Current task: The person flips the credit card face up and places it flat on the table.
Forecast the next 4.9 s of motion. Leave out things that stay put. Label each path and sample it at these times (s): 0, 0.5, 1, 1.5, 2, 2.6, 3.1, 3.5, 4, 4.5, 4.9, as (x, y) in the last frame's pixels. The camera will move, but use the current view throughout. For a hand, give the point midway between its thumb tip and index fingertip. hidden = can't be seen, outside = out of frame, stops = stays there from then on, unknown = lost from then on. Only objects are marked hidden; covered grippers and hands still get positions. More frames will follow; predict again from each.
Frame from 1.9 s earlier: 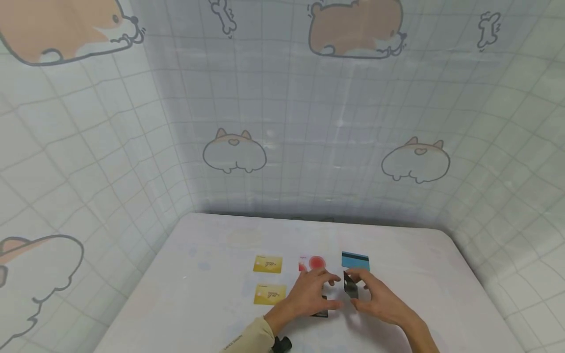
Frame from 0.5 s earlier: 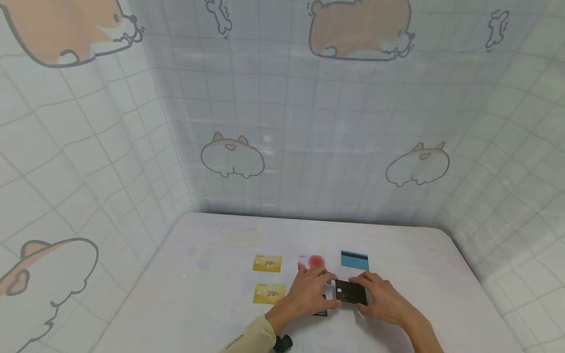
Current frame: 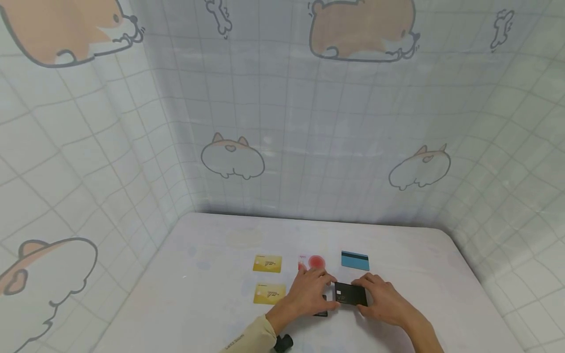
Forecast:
black chip credit card: (350, 294) (350, 294) (351, 299) (350, 300) (350, 307) stops
left hand: (332, 296) (331, 298) (332, 302) (331, 304) (329, 309) (329, 309) (331, 287) (336, 274) (334, 268) stops
right hand: (347, 302) (348, 303) (349, 306) (349, 308) (348, 315) (347, 315) (353, 293) (360, 276) stops

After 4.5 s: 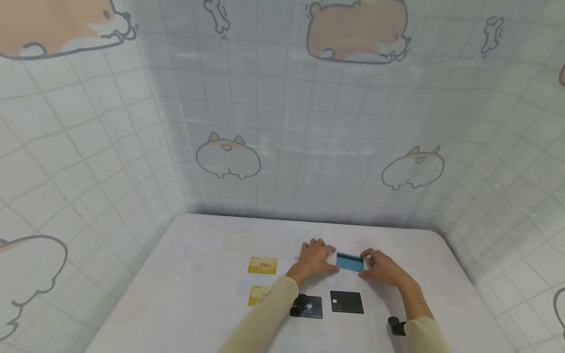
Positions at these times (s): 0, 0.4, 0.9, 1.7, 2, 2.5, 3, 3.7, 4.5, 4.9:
right hand: (354, 269) (354, 269) (354, 270) (354, 267) (352, 265) (345, 257) (338, 258) (336, 258) (336, 261) (337, 265)

